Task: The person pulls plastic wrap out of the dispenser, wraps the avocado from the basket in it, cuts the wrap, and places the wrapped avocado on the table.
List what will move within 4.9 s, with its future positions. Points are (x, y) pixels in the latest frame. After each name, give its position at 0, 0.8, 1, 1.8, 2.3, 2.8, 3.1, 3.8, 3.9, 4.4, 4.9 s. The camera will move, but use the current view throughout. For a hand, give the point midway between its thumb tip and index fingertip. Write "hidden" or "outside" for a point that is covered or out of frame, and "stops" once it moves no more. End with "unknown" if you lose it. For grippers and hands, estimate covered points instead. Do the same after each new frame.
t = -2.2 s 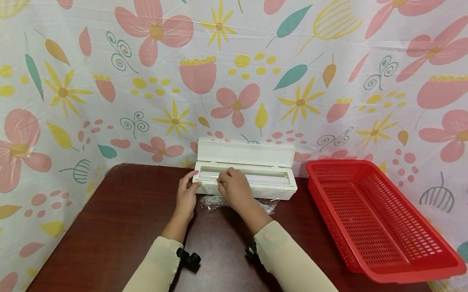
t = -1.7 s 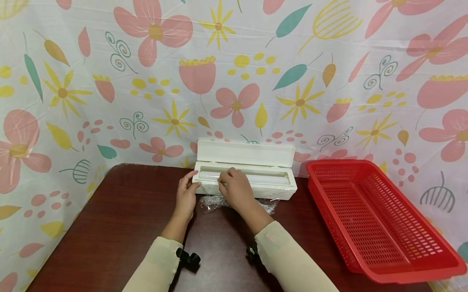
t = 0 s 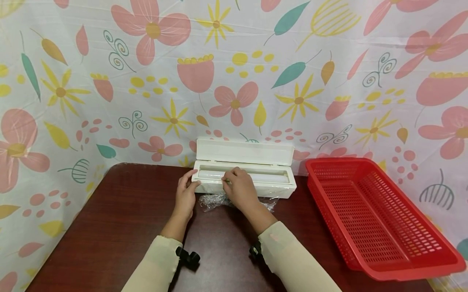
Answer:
green slide cutter: (227, 182) (230, 182) (231, 183) (233, 183) (234, 182) (235, 183) (235, 183) (238, 183) stops
right hand: (230, 181) (232, 181) (232, 181) (234, 181) (235, 181) (237, 181) (237, 181) (240, 181) stops

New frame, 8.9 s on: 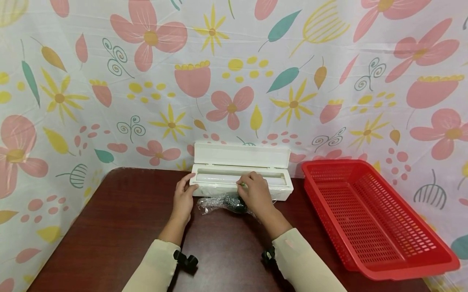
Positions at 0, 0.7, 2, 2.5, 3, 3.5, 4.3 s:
green slide cutter: (244, 186) (246, 186) (248, 185) (250, 185) (250, 186) (251, 185) (254, 185)
right hand: (245, 185) (247, 185) (250, 185) (252, 186) (253, 186) (254, 186) (257, 185)

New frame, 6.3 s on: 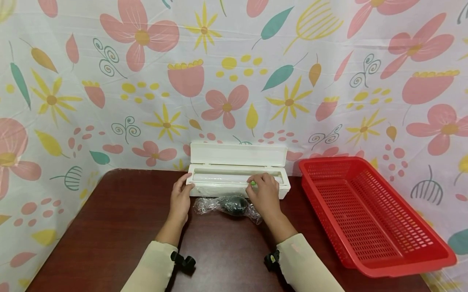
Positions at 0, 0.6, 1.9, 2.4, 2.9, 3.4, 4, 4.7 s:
green slide cutter: (253, 184) (254, 184) (258, 184) (260, 184) (262, 185) (264, 184) stops
right hand: (257, 184) (258, 184) (261, 184) (264, 184) (266, 184) (268, 184) stops

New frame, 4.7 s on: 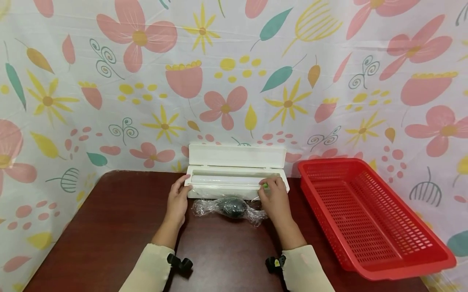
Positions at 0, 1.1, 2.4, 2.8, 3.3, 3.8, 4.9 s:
green slide cutter: (265, 187) (268, 186) (275, 186) (275, 186) (277, 186) stops
right hand: (269, 186) (271, 186) (278, 186) (278, 186) stops

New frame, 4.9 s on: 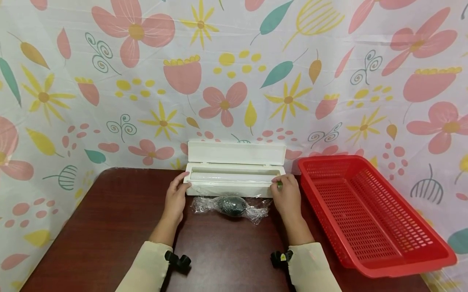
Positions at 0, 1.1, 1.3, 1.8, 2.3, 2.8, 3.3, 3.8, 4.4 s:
left hand: (197, 177) (197, 177) (197, 177) (197, 176) (197, 176) (196, 176) (193, 173) (224, 190) (236, 205)
right hand: (281, 183) (286, 182) (285, 181) (280, 178) (258, 191) (243, 204) (242, 204) (242, 204) (241, 209)

